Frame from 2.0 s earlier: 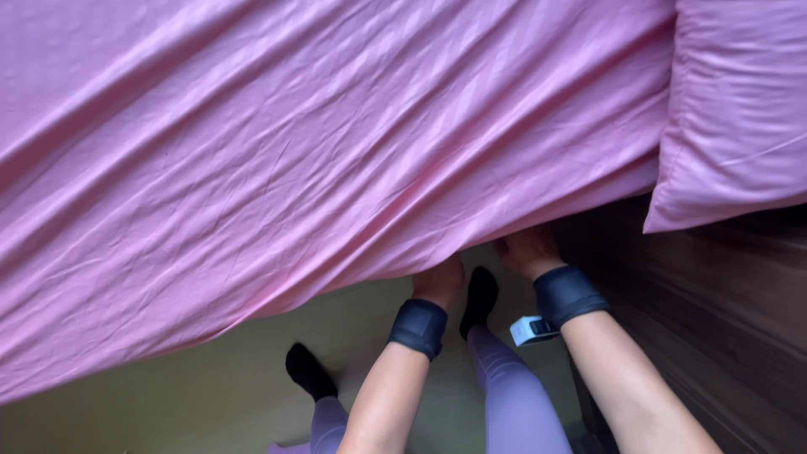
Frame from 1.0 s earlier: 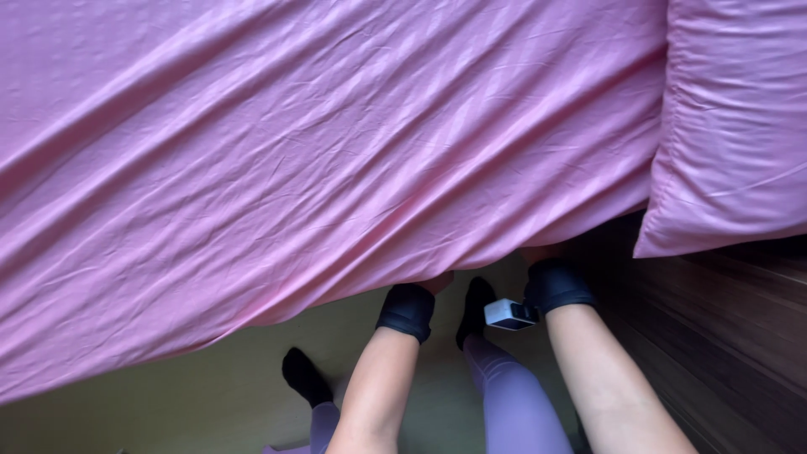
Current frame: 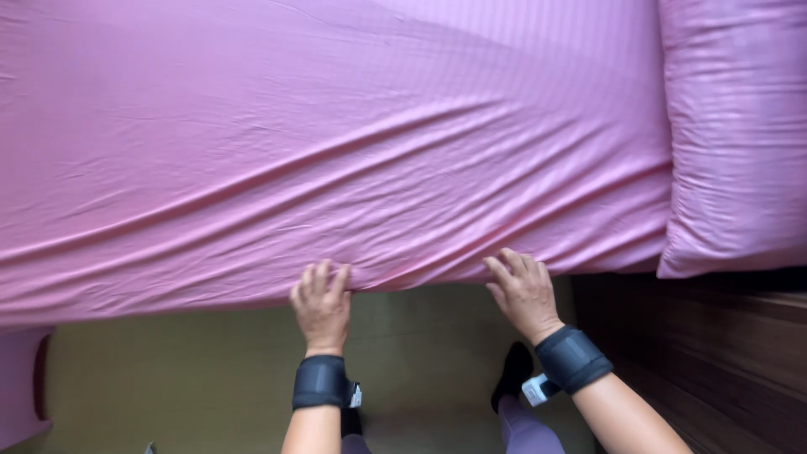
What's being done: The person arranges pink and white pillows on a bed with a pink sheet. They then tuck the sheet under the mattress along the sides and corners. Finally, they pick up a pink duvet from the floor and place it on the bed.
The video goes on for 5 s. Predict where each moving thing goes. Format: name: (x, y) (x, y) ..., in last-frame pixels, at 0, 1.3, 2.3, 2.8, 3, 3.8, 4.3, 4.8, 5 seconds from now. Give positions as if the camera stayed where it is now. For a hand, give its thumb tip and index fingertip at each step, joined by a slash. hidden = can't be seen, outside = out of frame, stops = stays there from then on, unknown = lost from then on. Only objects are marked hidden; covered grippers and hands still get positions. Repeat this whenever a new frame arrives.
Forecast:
pink bed sheet: (353, 139) (325, 53) (325, 53) (325, 53) (325, 53) (325, 53) (325, 53) (325, 53) outside
left hand: (344, 289)/(345, 266) outside outside outside outside outside outside outside outside
right hand: (490, 283)/(488, 262) (115, 331)/(124, 322) outside outside outside outside outside outside outside

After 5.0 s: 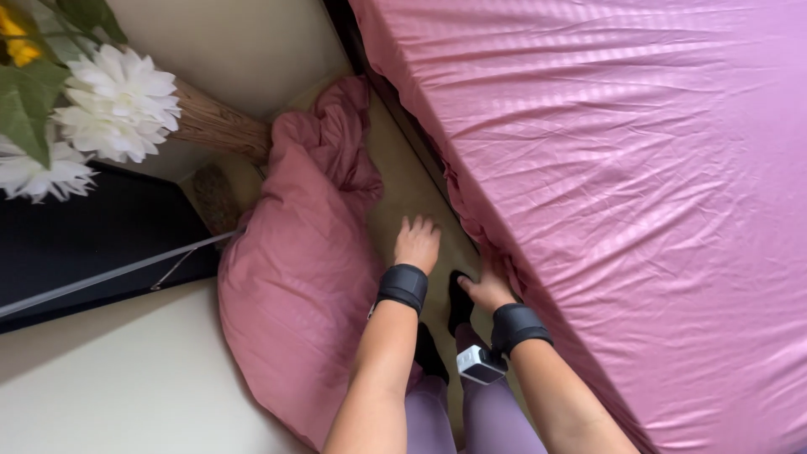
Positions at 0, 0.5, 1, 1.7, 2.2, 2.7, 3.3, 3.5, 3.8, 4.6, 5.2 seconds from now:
pink bed sheet: (630, 183) (598, 175) (604, 182) (655, 230) (669, 240) (649, 235) (744, 32) stops
left hand: (434, 239)/(437, 228) (454, 222)/(462, 203) (464, 233)/(466, 223) (519, 296)/(530, 279) (541, 334)/(553, 317) (494, 281)/(502, 256) (415, 247)/(417, 224) (404, 242)/(403, 220) (397, 132)/(390, 94) outside outside
right hand: (459, 279)/(480, 242) (455, 262)/(479, 224) (460, 255)/(471, 215) (510, 328)/(532, 288) (546, 371)/(563, 335) (574, 411)/(590, 377) (590, 421)/(570, 412) (631, 384)/(619, 363) (721, 271)/(711, 242) outside unknown

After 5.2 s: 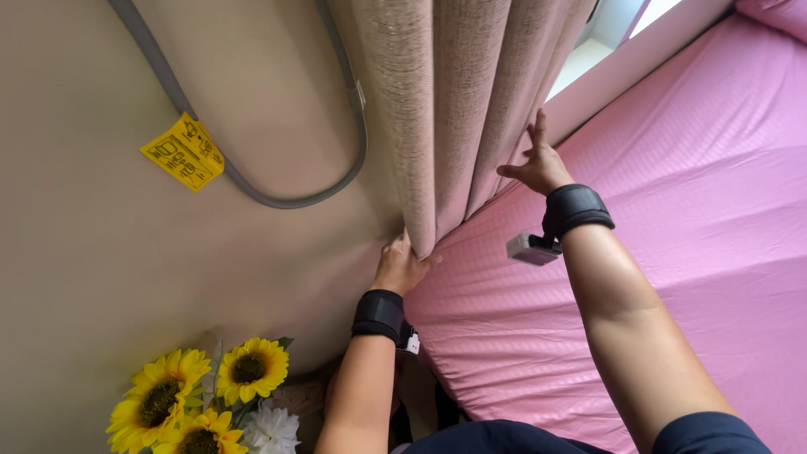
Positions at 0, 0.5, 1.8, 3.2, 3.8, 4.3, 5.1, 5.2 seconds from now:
beige curtain: (460, 101) (437, 122) (386, 151) (386, 151) (386, 151) (386, 151) hidden hidden
left hand: (438, 259)/(413, 215) (444, 258)/(431, 235) (422, 386)/(412, 370) outside outside outside outside outside
right hand: (499, 169)/(545, 105) (441, 227)/(435, 214) (515, 417)/(520, 371) outside outside outside outside outside

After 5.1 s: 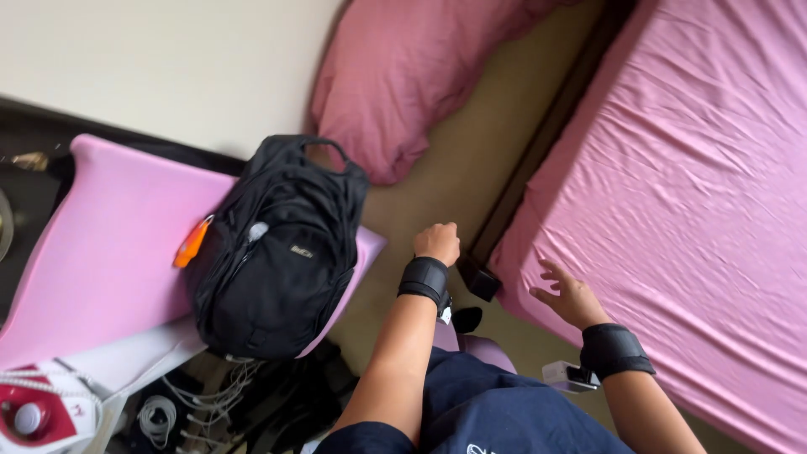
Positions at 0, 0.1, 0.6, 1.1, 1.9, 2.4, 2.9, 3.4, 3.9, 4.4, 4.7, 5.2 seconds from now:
pink duvet: (403, 69) (403, 69) (403, 69) (403, 69) (472, 112) (460, 217) (446, 272) (468, 351) (523, 411) (538, 429) (524, 420) outside
left hand: (456, 238)/(451, 236) (431, 231)/(424, 231) (391, 128)/(376, 123) (383, 83)/(359, 69) (484, 203)/(484, 201) (508, 362)/(500, 361) outside outside outside outside outside outside
right hand: (532, 292)/(543, 258) (514, 276)/(519, 242) (445, 162)/(452, 146) (453, 151)/(458, 138) (504, 225)/(511, 198) (521, 328)/(547, 270) (494, 410)/(477, 393) outside outside outside outside outside

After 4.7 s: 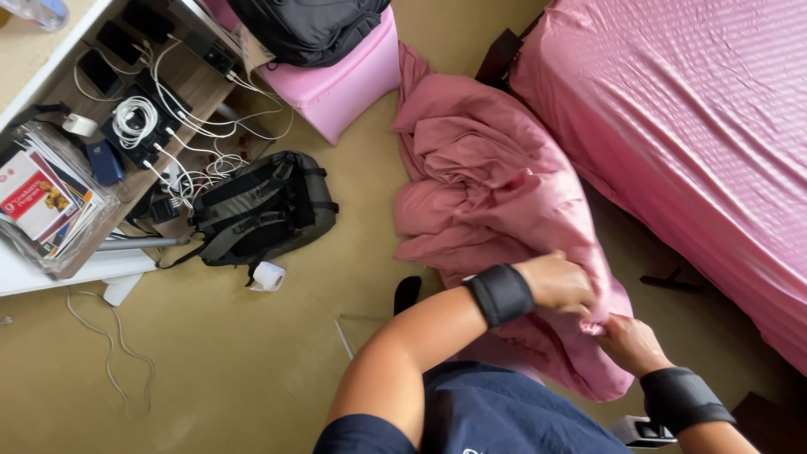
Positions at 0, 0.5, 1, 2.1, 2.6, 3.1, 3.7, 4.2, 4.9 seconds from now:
pink duvet: (498, 202) (465, 224) (462, 246) (584, 227) (648, 130) (701, 103) (619, 147) stops
left hand: (583, 317)/(582, 309) (384, 309)/(393, 259) (399, 285)/(408, 262) (677, 168)/(680, 171) outside outside (461, 102)/(460, 93) (429, 158)/(429, 147) (373, 202)/(379, 192)
right hand: (594, 332)/(600, 328) (485, 332)/(480, 325) (527, 388)/(514, 361) (601, 339)/(642, 294) outside outside (656, 208)/(660, 189) (591, 260)/(596, 246) (518, 332)/(530, 328)

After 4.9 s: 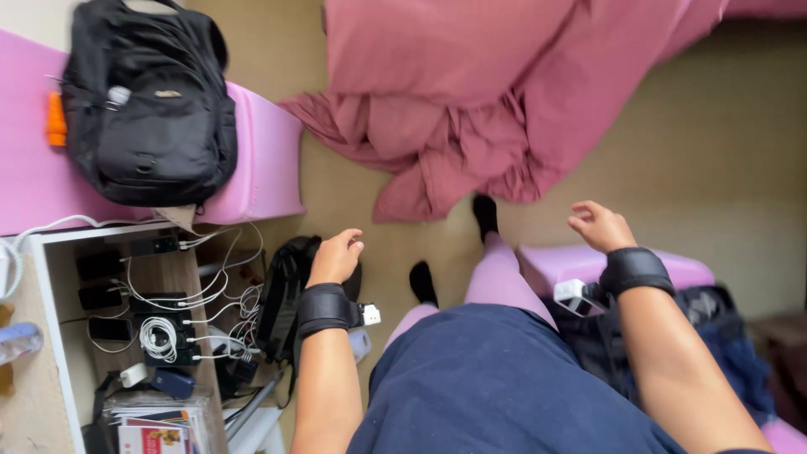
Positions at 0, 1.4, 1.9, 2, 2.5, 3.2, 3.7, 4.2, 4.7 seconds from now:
pink duvet: (479, 82) (479, 82) (479, 82) (479, 82) outside outside outside outside outside
left hand: (360, 244)/(358, 231) (351, 183)/(336, 154) (323, 105)/(301, 91) (318, 83)/(299, 74) (329, 71)/(312, 60) (354, 7)/(345, 5) outside (532, 18)/outside outside
right hand: (569, 224)/(577, 211) (578, 177)/(588, 166) (523, 82)/(536, 72) (517, 85)/(530, 77) (492, 106)/(503, 104) (421, 44)/(434, 12) outside (545, 45)/outside (506, 65)/(546, 20)

